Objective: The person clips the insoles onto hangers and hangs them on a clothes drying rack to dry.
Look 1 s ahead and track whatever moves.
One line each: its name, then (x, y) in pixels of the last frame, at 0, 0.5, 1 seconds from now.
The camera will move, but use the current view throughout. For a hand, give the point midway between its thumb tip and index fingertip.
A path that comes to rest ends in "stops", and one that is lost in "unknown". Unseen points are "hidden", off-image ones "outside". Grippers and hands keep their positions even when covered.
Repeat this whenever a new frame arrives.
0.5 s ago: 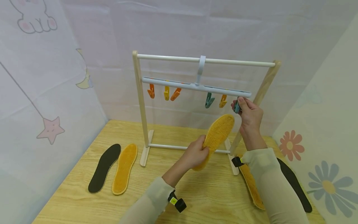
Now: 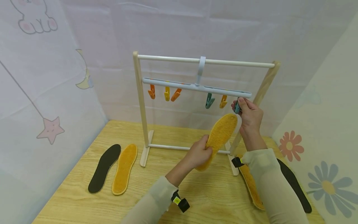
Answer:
orange fleece insole: (217, 140) (221, 138) (223, 136)
left hand: (217, 144) (220, 142) (224, 141)

